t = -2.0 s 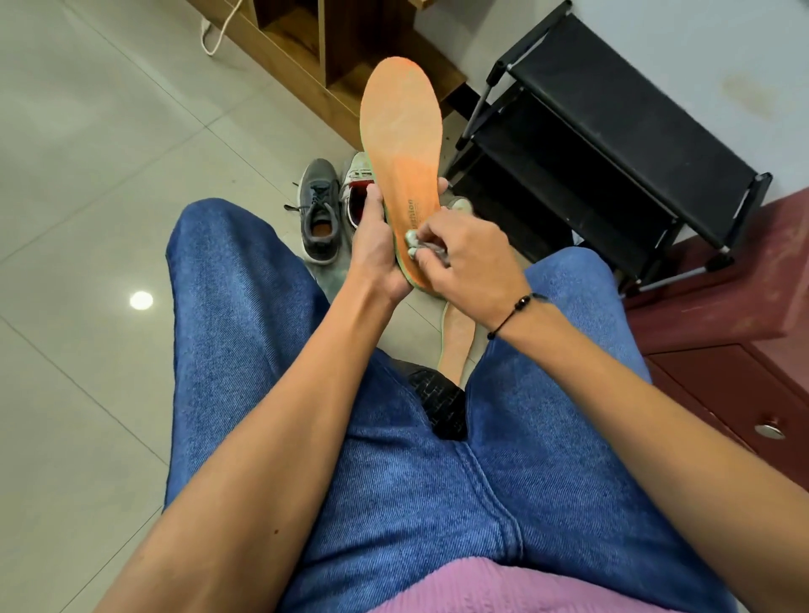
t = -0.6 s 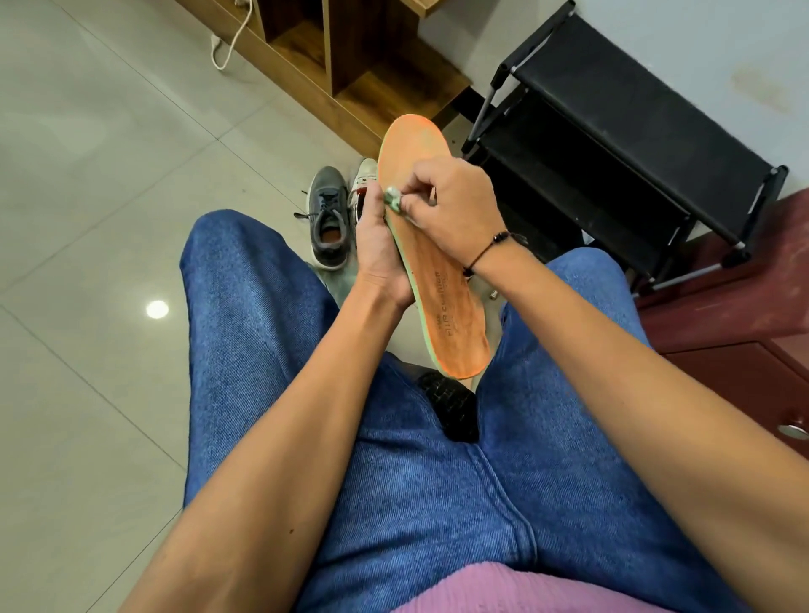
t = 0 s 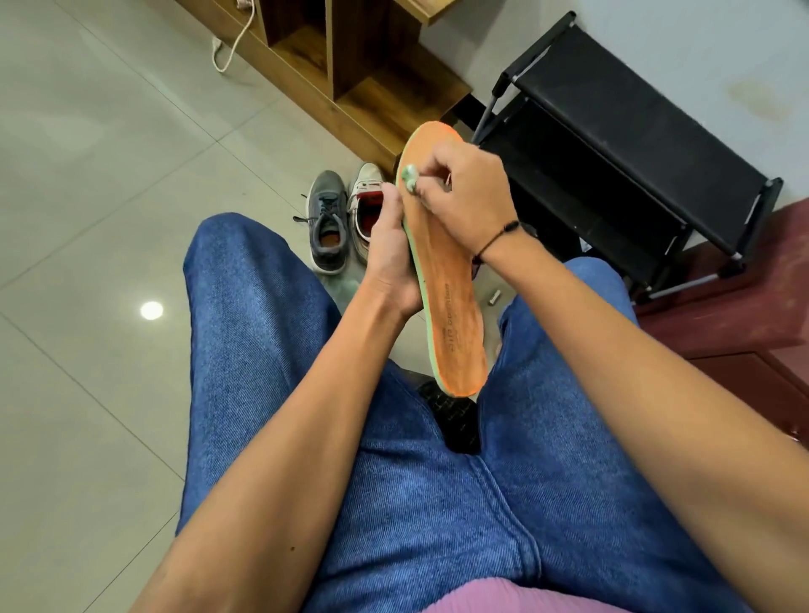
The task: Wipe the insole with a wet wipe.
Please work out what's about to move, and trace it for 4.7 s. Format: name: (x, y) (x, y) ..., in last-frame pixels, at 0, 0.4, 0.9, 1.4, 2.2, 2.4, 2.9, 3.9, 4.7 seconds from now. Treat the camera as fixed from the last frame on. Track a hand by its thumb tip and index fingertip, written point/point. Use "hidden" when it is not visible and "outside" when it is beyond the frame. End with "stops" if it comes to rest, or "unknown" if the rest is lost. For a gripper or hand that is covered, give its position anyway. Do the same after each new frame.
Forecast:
orange insole with green edge: (440, 259) (437, 263) (436, 267) (437, 261) (418, 239) (432, 248) (423, 240) (432, 250) (452, 263)
crumpled pale green wet wipe: (412, 178) (406, 228) (403, 220) (415, 170) (407, 250) (435, 199) (433, 245) (445, 189) (440, 181)
left hand: (391, 183)/(464, 189) (384, 187)/(455, 196) (383, 187)/(451, 198) (380, 186)/(457, 193) (356, 186)/(441, 197) (375, 187)/(451, 194) (355, 191)/(440, 198) (377, 190)/(448, 198) (400, 207)/(446, 184)
right hand: (415, 175)/(420, 181) (415, 223)/(407, 220) (413, 211)/(400, 204) (425, 164)/(416, 160) (414, 248)/(408, 243) (440, 192)/(438, 187) (440, 244)/(436, 237) (451, 177)/(451, 180) (448, 166)/(447, 170)

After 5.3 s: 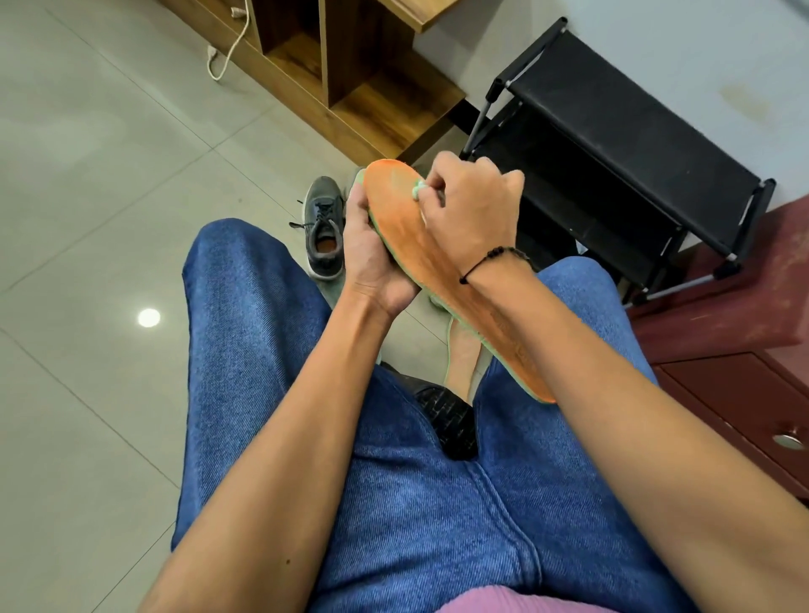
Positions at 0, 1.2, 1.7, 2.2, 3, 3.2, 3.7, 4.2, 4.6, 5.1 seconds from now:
orange insole with green edge: (442, 276) (456, 305) (449, 309) (443, 312) (439, 300) (439, 301) (428, 303) (428, 311) (437, 326) (441, 326)
crumpled pale green wet wipe: (420, 190) (389, 183) (381, 228) (381, 251) (404, 213) (391, 169) (390, 223) (368, 248) (371, 209) (377, 188)
left hand: (370, 181)/(446, 190) (385, 185)/(444, 185) (372, 185)/(438, 191) (366, 184)/(432, 186) (366, 177)/(427, 183) (365, 178)/(420, 173) (353, 186)/(414, 195) (344, 191)/(412, 200) (370, 191)/(415, 196) (367, 186)/(422, 189)
right hand: (424, 172)/(429, 175) (396, 175)/(398, 174) (390, 226)/(383, 220) (393, 250)/(383, 242) (418, 202)/(411, 200) (397, 154)/(391, 152) (396, 204)/(387, 203) (376, 236)/(365, 230) (379, 196)/(371, 190) (384, 175)/(378, 169)

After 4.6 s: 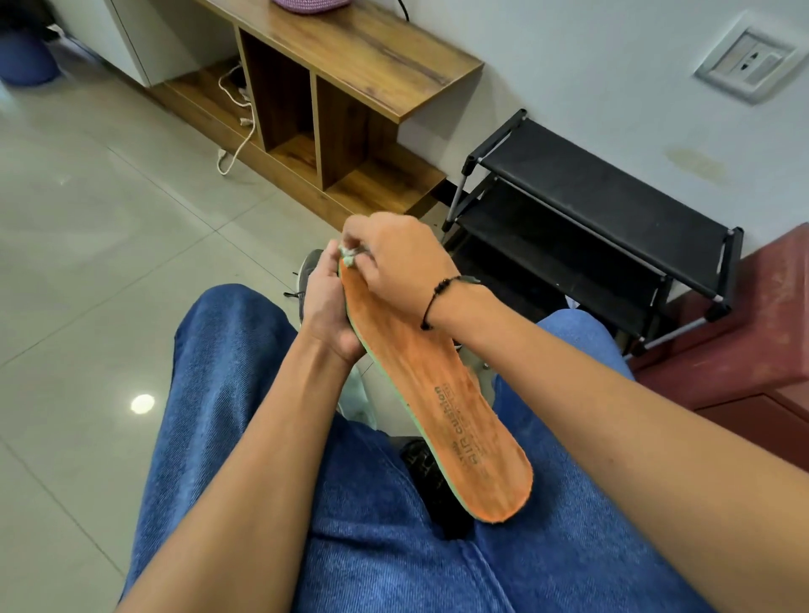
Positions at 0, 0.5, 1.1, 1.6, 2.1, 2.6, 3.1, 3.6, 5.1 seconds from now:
orange insole with green edge: (421, 369) (426, 372) (430, 376) (421, 369) (414, 364) (403, 323) (396, 317) (384, 305) (343, 268)
crumpled pale green wet wipe: (349, 257) (354, 237) (365, 235) (355, 273) (359, 292) (382, 279) (370, 259) (364, 302) (367, 332)
left hand: (348, 240)/(389, 240) (345, 236)/(396, 234) (352, 234)/(406, 238) (332, 238)/(399, 247) (323, 237)/(391, 247) (316, 231)/(401, 238) (323, 237)/(402, 240) (307, 237)/(395, 236) (314, 242)/(375, 240)
right hand: (356, 244)/(349, 239) (360, 224)/(355, 220) (370, 229)/(368, 222) (356, 267)/(357, 259) (359, 289)/(365, 286) (382, 273)/(386, 273) (371, 251)/(368, 244) (370, 301)/(366, 295) (371, 330)/(370, 329)

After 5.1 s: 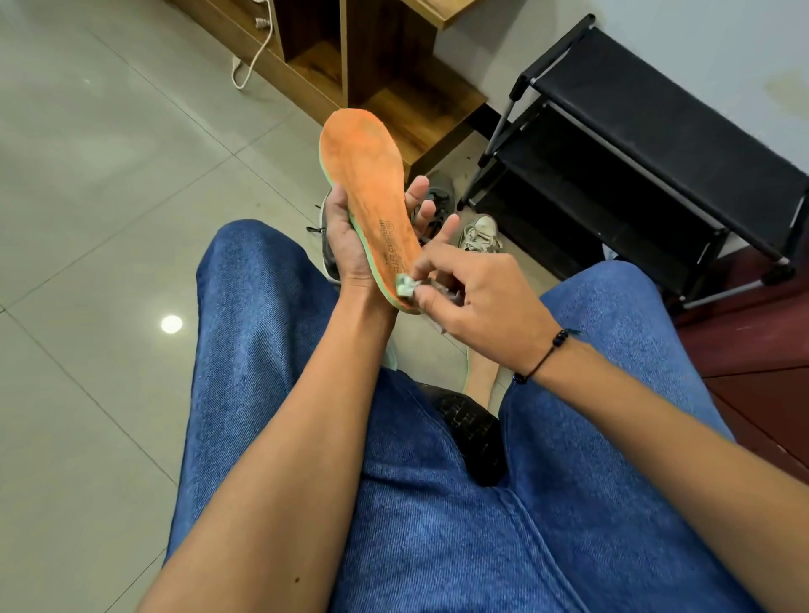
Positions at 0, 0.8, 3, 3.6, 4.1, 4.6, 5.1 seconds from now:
orange insole with green edge: (375, 209) (427, 289) (429, 372) stops
orange insole with green edge: (482, 374) (482, 374) (479, 357) (497, 323) (505, 273) (445, 235) (446, 234)
crumpled pale green wet wipe: (408, 286) (450, 324) (481, 365) (513, 323) (521, 272) (453, 292) (462, 287)
left hand: (350, 180)/(415, 179) (425, 311)/(423, 316) (474, 366)/(480, 363) (488, 326)/(492, 328) (489, 268)/(526, 278) (423, 232)/(483, 235) (419, 235)/(494, 242)
right hand: (413, 285)/(410, 282) (452, 329)/(450, 325) (474, 360)/(480, 368) (506, 324)/(510, 323) (517, 273)/(528, 276) (462, 290)/(457, 289) (468, 282)/(454, 273)

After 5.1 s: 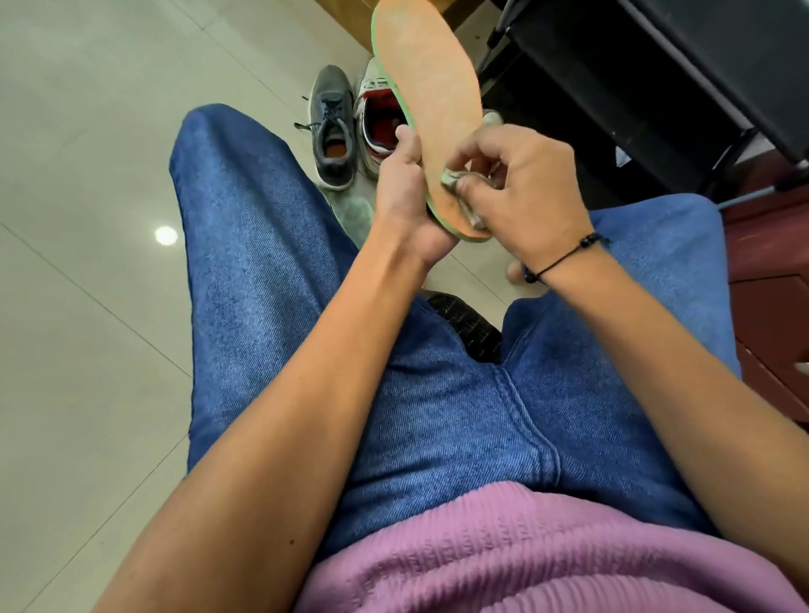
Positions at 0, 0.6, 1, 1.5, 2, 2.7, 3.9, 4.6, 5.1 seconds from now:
orange insole with green edge: (439, 120) (439, 105) (454, 95) (454, 104) (429, 97) (427, 93) (432, 99) (439, 98) (422, 89)
crumpled pale green wet wipe: (454, 182) (432, 155) (440, 145) (443, 168) (465, 179) (438, 193) (430, 163) (432, 134) (450, 154)
left hand: (411, 122)/(492, 130) (417, 120)/(480, 123) (439, 118)/(479, 115) (435, 122)/(479, 113) (429, 111)/(474, 114) (422, 106)/(471, 104) (436, 117)/(465, 113) (420, 113)/(472, 109) (418, 125)/(466, 111)
right hand: (461, 176)/(446, 166) (437, 162)/(425, 142) (443, 151)/(438, 139) (444, 171)/(439, 163) (470, 172)/(466, 166) (443, 188)/(435, 183) (440, 158)/(427, 148) (442, 126)/(432, 118) (461, 146)/(453, 136)

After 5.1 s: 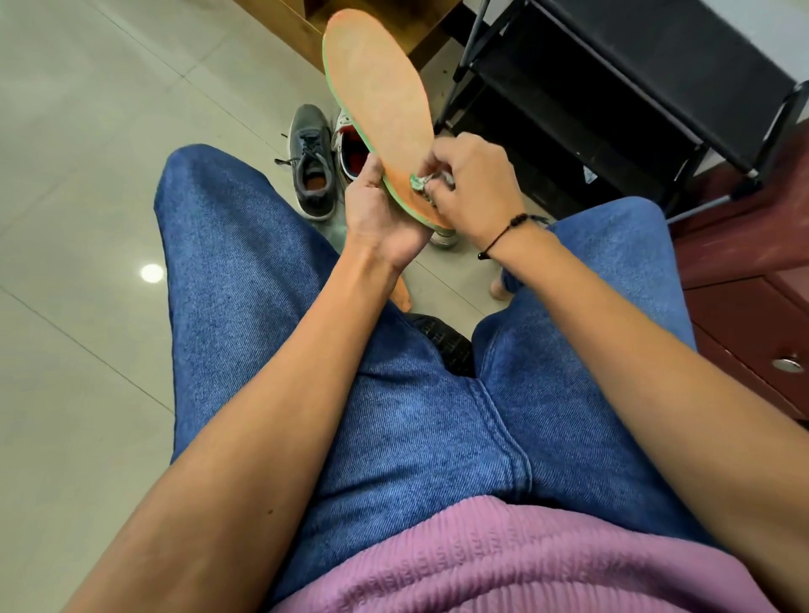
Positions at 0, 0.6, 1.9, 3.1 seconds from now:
orange insole with green edge: (389, 126) (390, 142) (407, 158) (429, 158)
crumpled pale green wet wipe: (421, 183) (431, 194) (403, 209) (419, 201)
left hand: (389, 159)/(432, 144) (374, 149)/(429, 138) (362, 137)/(441, 141) (388, 141)/(462, 149)
right hand: (430, 176)/(422, 167) (434, 194)/(427, 192) (410, 213)/(411, 211) (421, 196)/(416, 193)

